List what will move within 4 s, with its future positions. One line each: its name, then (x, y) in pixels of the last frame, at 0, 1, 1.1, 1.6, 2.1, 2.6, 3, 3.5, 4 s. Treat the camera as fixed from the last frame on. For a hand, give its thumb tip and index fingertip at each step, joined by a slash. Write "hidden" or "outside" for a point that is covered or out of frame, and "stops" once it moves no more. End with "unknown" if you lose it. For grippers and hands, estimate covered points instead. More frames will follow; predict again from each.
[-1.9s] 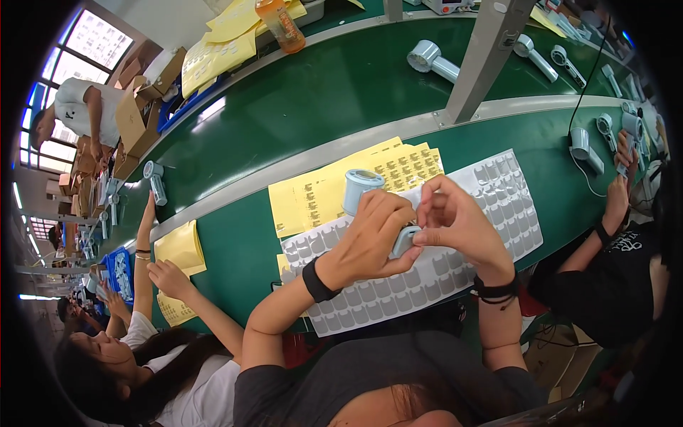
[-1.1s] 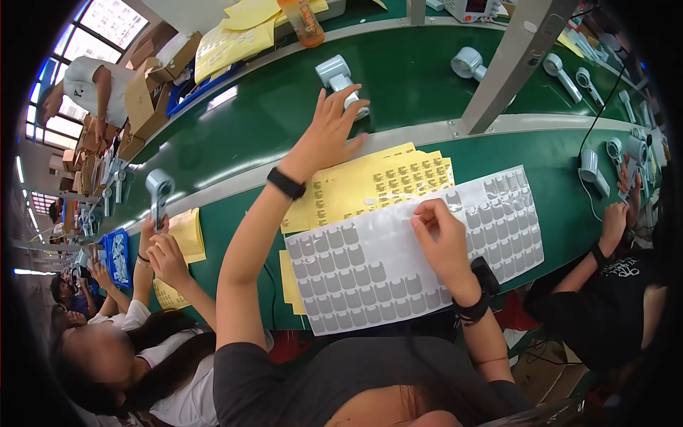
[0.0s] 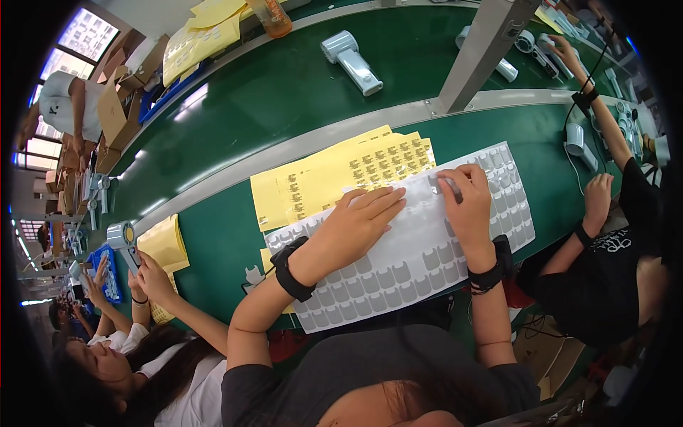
light blue handheld fan: hidden hidden hidden (93, 255) (93, 255) (93, 255) (93, 255) (145, 179) (147, 167)
gray sticker: (450, 187) (443, 178) (441, 180) (450, 173) (448, 168) (449, 171) (448, 171) (441, 176) (436, 174)
left hand: (385, 228)/(404, 202) (356, 202)/(361, 168) (340, 192)/(338, 159) (384, 201)/(372, 172) (392, 200)/(391, 180) (390, 200)/(387, 182) (185, 132)/(173, 128) (154, 192)/(147, 194) (168, 121)/(157, 132)
right hand: (445, 181)/(446, 175) (453, 176)/(460, 168) (452, 175)/(465, 161) (460, 168)/(472, 153) (459, 163)/(465, 152) (463, 162)/(466, 159) (459, 162)/(462, 160) (451, 166)/(455, 162) (446, 164)/(452, 160)

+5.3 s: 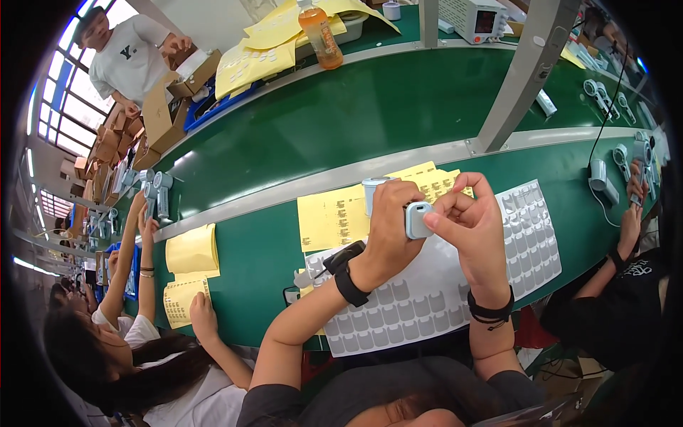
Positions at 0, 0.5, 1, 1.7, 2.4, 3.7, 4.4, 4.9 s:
light blue handheld fan: (396, 207) (398, 208) (400, 207) (401, 206) (403, 207) (450, 232) (284, 131) (314, 120)
light blue handheld fan: hidden hidden (188, 182) (188, 182) (188, 182) (188, 182) (188, 182) (246, 153)
left hand: (427, 214)/(420, 195) (428, 218)/(421, 197) (429, 218)/(422, 197) (428, 219)/(422, 198) (427, 222)/(423, 200) (424, 234)/(424, 205) (296, 147)/(295, 131) (238, 150)/(222, 148)
right hand: (428, 218)/(453, 187) (427, 225)/(454, 194) (426, 227)/(453, 198) (427, 226)/(453, 197) (425, 225)/(455, 202) (464, 193)/(450, 192) (498, 227)/(498, 223) (507, 226)/(502, 220)

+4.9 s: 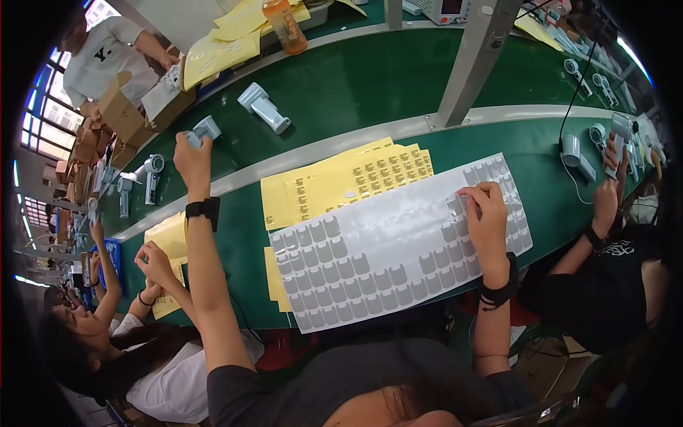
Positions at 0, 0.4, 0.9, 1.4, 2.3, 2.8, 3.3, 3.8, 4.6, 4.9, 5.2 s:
light blue handheld fan: (201, 133) (322, 109) (373, 162) (374, 168) (371, 168) (380, 170) (382, 172) (344, 107) (343, 95) stops
light blue handheld fan: (153, 177) (153, 177) (153, 177) (153, 177) (153, 177) (153, 177) (153, 177) (153, 177) (153, 177) (230, 124) (260, 129)
gray sticker: (457, 201) (455, 200) (448, 206) (395, 187) (393, 187) (394, 187) (394, 186) hidden hidden hidden hidden
left hand: (207, 135)/(192, 135) (311, 122)/(288, 107) (399, 191)/(384, 147) (402, 196)/(400, 157) (402, 196)/(399, 159) (404, 198)/(400, 161) (399, 196)/(399, 161) (357, 144)/(371, 121) (304, 116)/(288, 92) (239, 145)/(218, 130) (272, 117)/(251, 117)
right hand: (472, 199)/(466, 192) (468, 202)/(463, 195) (455, 205)/(461, 198) (407, 185)/(430, 155) (401, 184)/(433, 161) (401, 175)/(413, 152) (386, 199)/(397, 156) (475, 180)/(474, 170) (478, 201)/(476, 194) (479, 193)/(481, 191) (480, 191)/(483, 189)

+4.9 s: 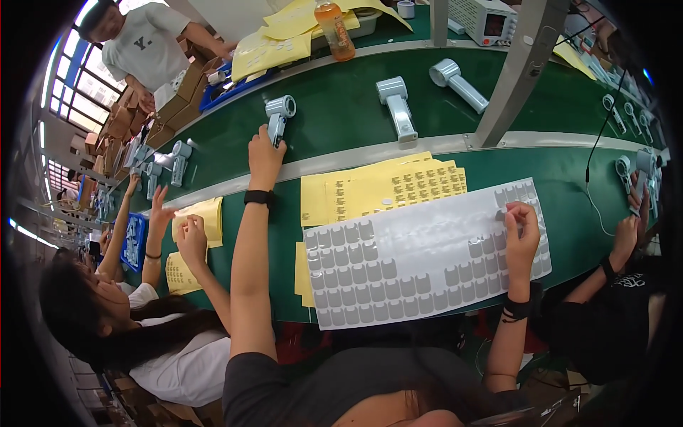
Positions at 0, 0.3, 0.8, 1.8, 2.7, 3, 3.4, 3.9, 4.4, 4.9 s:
light blue handheld fan: (279, 120) (321, 124) (392, 148) (412, 195) (426, 192) (438, 195) (454, 199) (366, 122) (351, 109) (351, 109)
light blue handheld fan: (179, 162) (179, 162) (179, 162) (179, 162) (179, 162) (179, 162) (179, 162) (179, 162) (179, 162) (259, 117)
gray sticker: (501, 215) (501, 213) (493, 224) (424, 215) (426, 214) (418, 212) (416, 215) hidden hidden hidden
left hand: (281, 142)/(262, 125) (320, 119)/(300, 116) (402, 164)/(381, 140) (424, 217)/(428, 194) (428, 219)/(430, 194) (427, 229)/(427, 194) (426, 224)/(427, 197) (379, 157)/(377, 145) (306, 144)/(292, 117) (259, 141)/(245, 138)
right hand: (506, 215)/(508, 213) (508, 213)/(510, 212) (497, 224)/(506, 221) (428, 214)/(459, 188) (427, 211)/(458, 195) (426, 207)/(448, 189) (433, 191)/(429, 189) (493, 230)/(487, 226) (492, 245)/(482, 238) (493, 247)/(487, 235)

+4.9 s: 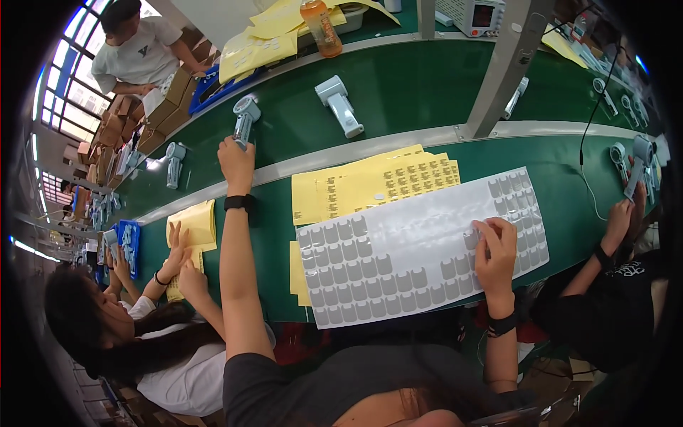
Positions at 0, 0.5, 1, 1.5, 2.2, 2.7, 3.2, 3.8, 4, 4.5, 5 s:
light blue handheld fan: (244, 120) (440, 112) (408, 175) (401, 175) (404, 175) (412, 181) (403, 152) (358, 99) stops
light blue handheld fan: (174, 164) (174, 164) (174, 164) (174, 164) (174, 164) (174, 164) (174, 164) (174, 164) (232, 125) (257, 125) (422, 181)
gray sticker: (472, 238) (471, 239) (440, 216) (423, 197) (421, 196) (416, 201) (411, 186) hidden hidden hidden hidden
gray sticker: hidden hidden hidden hidden hidden hidden hidden (483, 236) (483, 236) (493, 230) (468, 230)
left hand: (246, 143)/(233, 141) (352, 132)/(332, 116) (430, 206)/(416, 168) (435, 215)/(429, 175) (433, 209)/(426, 174) (426, 213)/(428, 181) (408, 191)/(417, 168) (321, 116)/(312, 97) (255, 134)/(234, 126) (258, 115)/(242, 110) (432, 204)/(408, 166)
right hand: (487, 238)/(481, 227) (476, 240)/(480, 236) (446, 214)/(461, 193) (430, 195)/(457, 171) (425, 195)/(456, 173) (422, 195)/(444, 169) (486, 194)/(484, 189) (502, 231)/(492, 224) (499, 236)/(493, 231) (495, 239)/(500, 234) (471, 229)/(486, 210)

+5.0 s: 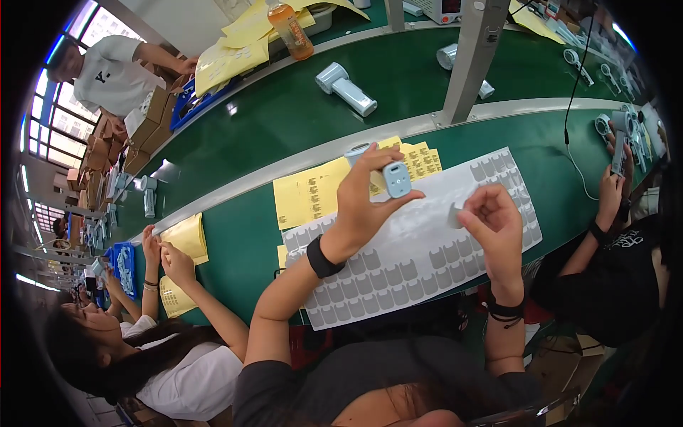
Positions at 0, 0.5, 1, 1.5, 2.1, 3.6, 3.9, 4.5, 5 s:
light blue handheld fan: (382, 171) (389, 183) (386, 176) (389, 179) (395, 184) (329, 100) stops
light blue handheld fan: (149, 195) (149, 195) (149, 195) (149, 195) (149, 195) (149, 195) (174, 167) (249, 157) (380, 192)
gray sticker: (455, 217) (403, 192) (403, 192) (404, 193) (397, 201) hidden hidden hidden hidden
gray sticker: hidden hidden hidden hidden hidden (493, 221) (495, 213) (510, 218) (421, 220)
left hand: (415, 195)/(386, 159) (417, 208)/(400, 171) (418, 206)/(403, 169) (416, 207)/(406, 173) (404, 209)/(405, 179) (193, 193)/(175, 197) (199, 183)/(190, 187) (268, 132)/(252, 136) (401, 190)/(382, 173)
right hand: (457, 216)/(470, 195) (411, 191)/(435, 162) (409, 191)/(436, 162) (408, 192)/(434, 164) (418, 171)/(410, 161) (490, 216)/(490, 210) (495, 213)/(500, 211) (507, 209)/(513, 205) (426, 221)/(452, 184)

